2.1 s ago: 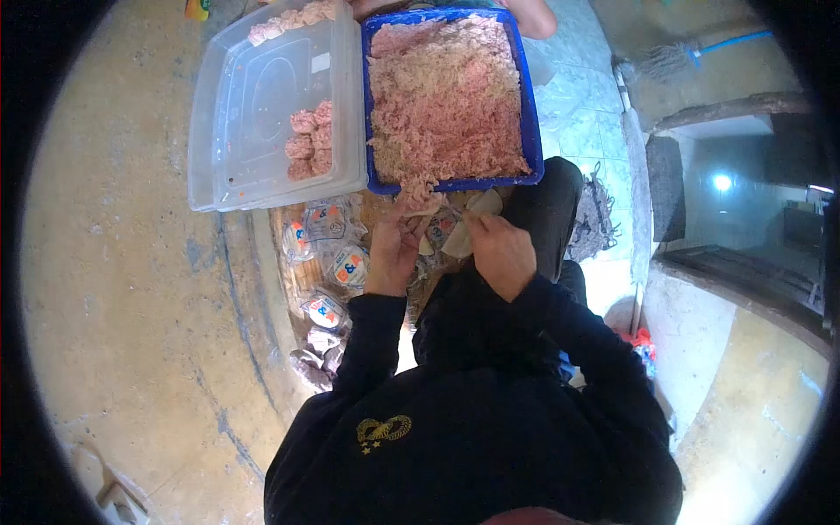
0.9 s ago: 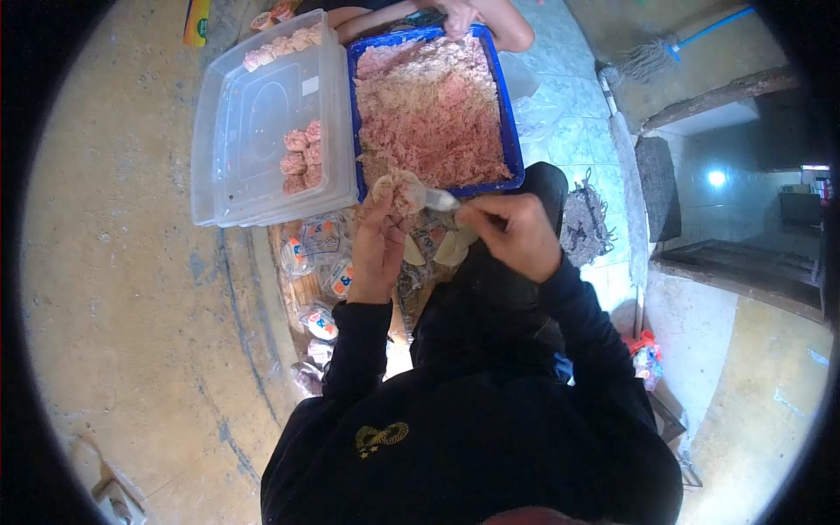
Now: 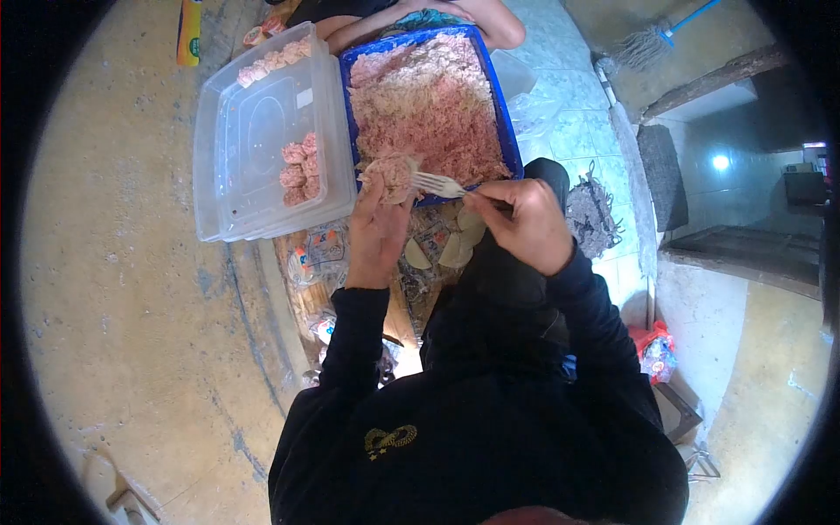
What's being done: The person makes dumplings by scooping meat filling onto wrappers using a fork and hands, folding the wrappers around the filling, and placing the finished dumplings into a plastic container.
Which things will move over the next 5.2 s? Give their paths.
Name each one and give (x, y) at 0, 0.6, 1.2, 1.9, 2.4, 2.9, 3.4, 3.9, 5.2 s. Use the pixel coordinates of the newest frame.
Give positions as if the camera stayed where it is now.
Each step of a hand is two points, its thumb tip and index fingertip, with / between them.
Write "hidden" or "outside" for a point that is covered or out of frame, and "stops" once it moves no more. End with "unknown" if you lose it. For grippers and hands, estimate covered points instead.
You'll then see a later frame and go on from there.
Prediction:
metal fork: (459, 192) (455, 197) (475, 225) (473, 204) (445, 232) (439, 228) (441, 226) (444, 220) (541, 211)
meat dumpling in round wrapper: (391, 180) (406, 186) (427, 232) (404, 201) (391, 217) (383, 198) (392, 199) (402, 201) (401, 207)
left hand: (376, 174)/(389, 148) (408, 272)/(377, 133) (466, 250)/(470, 204) (444, 227)/(452, 183) (424, 261)/(449, 190) (453, 213)/(414, 171) (436, 223)/(426, 203) (434, 208)/(414, 202) (432, 212)/(425, 193)
right hand: (476, 201)/(481, 196) (468, 211)/(472, 213) (489, 235)/(486, 237) (485, 219)/(485, 219) (462, 243)/(461, 235) (444, 235)/(445, 227) (447, 233)/(455, 238) (461, 232)/(466, 228) (560, 228)/(551, 213)

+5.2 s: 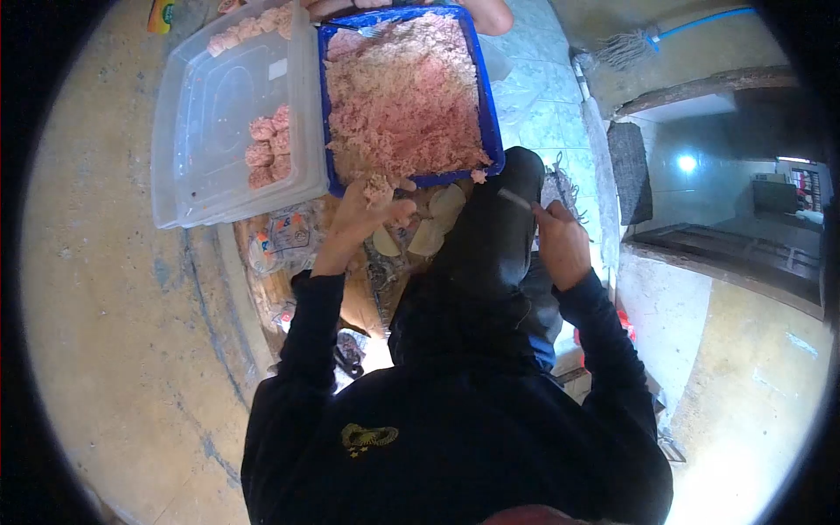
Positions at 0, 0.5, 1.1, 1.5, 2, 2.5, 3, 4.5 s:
metal fork: (522, 202) (500, 182) (472, 227) (464, 200) (449, 201) (442, 213) (458, 214) (530, 235)
meat dumpling in round wrapper: (378, 192) (397, 200) (411, 212) (395, 203) (395, 189) (388, 196) (405, 200) (237, 185)
left hand: (413, 198)/(405, 178) (431, 210)/(425, 187) (452, 243)/(434, 220) (447, 219)/(421, 199) (421, 197)/(409, 184) (434, 192)/(418, 178) (455, 210)/(438, 180) (223, 202)/(242, 175)
right hand: (541, 220)/(532, 205) (512, 188)/(520, 188) (495, 234)/(498, 223) (480, 217)/(485, 207) (467, 213)/(479, 209) (463, 228)/(471, 225) (471, 230)/(482, 232) (544, 253)/(541, 252)

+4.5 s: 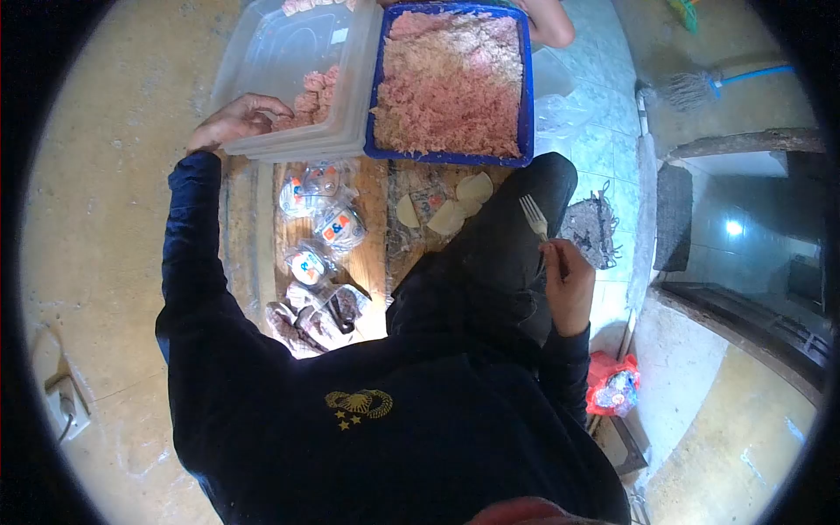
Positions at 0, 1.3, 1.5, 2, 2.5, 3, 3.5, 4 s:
metal fork: (539, 226) (473, 125) (464, 131) (462, 136) (452, 132) (461, 134) (517, 172) (475, 126)
meat dumpling in round wrapper: hidden (445, 218) (423, 196) (403, 171) (447, 115) (425, 111) (404, 117) (430, 122)
left hand: (266, 134)/(289, 116) (435, 220)/(435, 214) (416, 201)/(417, 203) (392, 161)/(401, 158) (417, 107)/(438, 101) (432, 118)/(428, 94) (417, 115)/(412, 93) (434, 121)/(443, 97)
right hand: (549, 246)/(548, 246) (480, 122)/(498, 119) (467, 135)/(484, 133) (467, 139)/(477, 141) (466, 172)/(453, 127) (471, 150)/(466, 138) (537, 202)/(534, 170) (484, 143)/(483, 133)

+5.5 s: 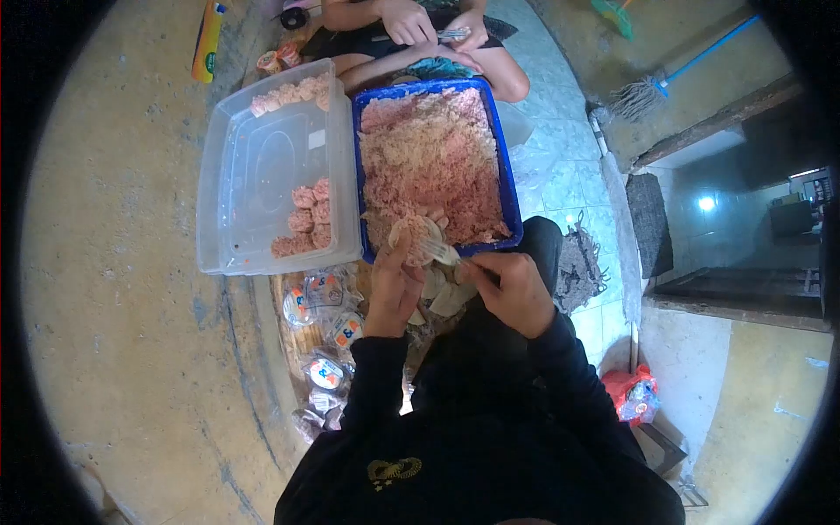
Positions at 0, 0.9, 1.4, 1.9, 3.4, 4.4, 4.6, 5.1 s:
metal fork: (453, 259) (487, 268) (484, 253) (463, 285) (477, 268) (486, 280) (473, 275) (472, 278)
meat dumpling in round wrapper: (415, 240) (411, 252) (413, 253) (417, 276) (413, 263) (429, 254) (425, 256) (426, 262)
left hand: (408, 229)/(422, 213) (429, 260)/(420, 224) (447, 283)/(441, 253) (450, 306)/(469, 252) (446, 292)/(450, 251) (452, 264)/(455, 241) (450, 268)/(445, 255) (452, 268)/(441, 256)
right hand: (458, 270)/(463, 267) (505, 276)/(503, 281) (491, 272)/(487, 274) (480, 297)/(478, 294) (494, 284)/(495, 281) (502, 292)/(503, 280) (494, 291)/(494, 284) (490, 289)/(492, 279)

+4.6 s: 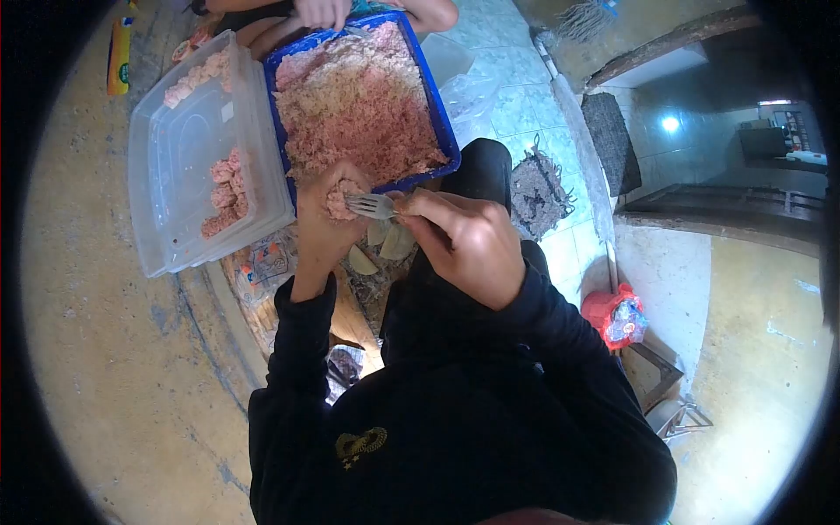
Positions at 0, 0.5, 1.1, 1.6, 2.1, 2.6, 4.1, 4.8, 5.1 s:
metal fork: (388, 207) (387, 211) (390, 201) (399, 209) (389, 217) (380, 220) (385, 185) (399, 176) (478, 173)
meat dumpling in round wrapper: (344, 199) (348, 205) (338, 209) (348, 211) (341, 211) (347, 219) (337, 198) (315, 190) (169, 218)
left hand: (374, 206)/(364, 193) (378, 207)/(361, 196) (382, 203)/(368, 188) (395, 234)/(383, 188) (383, 227)/(366, 189) (386, 240)/(375, 204) (370, 198)/(353, 185) (348, 193)/(325, 169) (187, 237)/(177, 196)
right hand: (417, 222)/(415, 213) (411, 220)/(411, 208) (411, 217)/(405, 207) (430, 219)/(428, 208) (414, 221)/(408, 213) (416, 219)/(415, 210) (408, 196)/(411, 185) (430, 188)/(427, 178) (498, 187)/(495, 183)

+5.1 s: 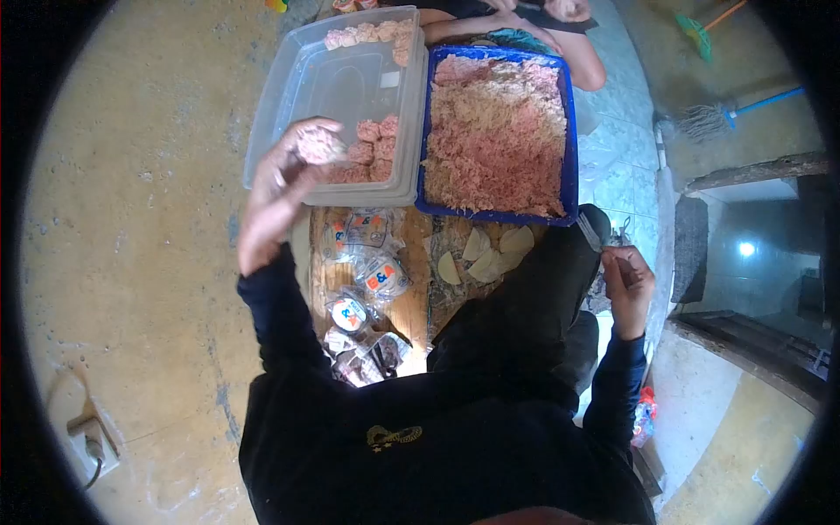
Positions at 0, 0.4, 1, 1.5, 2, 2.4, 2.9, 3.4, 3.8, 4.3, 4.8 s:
metal fork: (593, 238) (567, 257) (478, 165) (484, 167) (479, 181) (499, 185) (521, 218) (509, 218) (495, 222) (504, 216) (513, 250)
meat dumpling in round wrapper: (318, 146) (336, 152) stops
meat dumpling in round wrapper: (475, 244) (475, 244) (478, 240) (474, 244) (456, 239) (462, 198) (468, 190) (465, 208) (468, 205) (462, 201) (473, 233)
left hand: (329, 172)/(337, 131) (319, 166)/(349, 147) (477, 261)/(486, 247) (464, 253)/(470, 241) (441, 242)/(443, 235) (444, 208)/(451, 195) (471, 199)/(467, 179) (448, 186)/(475, 182) (458, 189)/(470, 176) (453, 187)/(472, 174) (484, 257)/(493, 217)
right hand: (604, 256)/(603, 252) (576, 267)/(577, 261) (475, 163)/(491, 166) (475, 165)/(489, 168) (473, 182)/(483, 180) (512, 223)/(506, 191) (538, 238)/(533, 219) (516, 234)/(519, 232) (505, 232)/(509, 230) (514, 225)/(516, 232) (526, 256)/(530, 264)

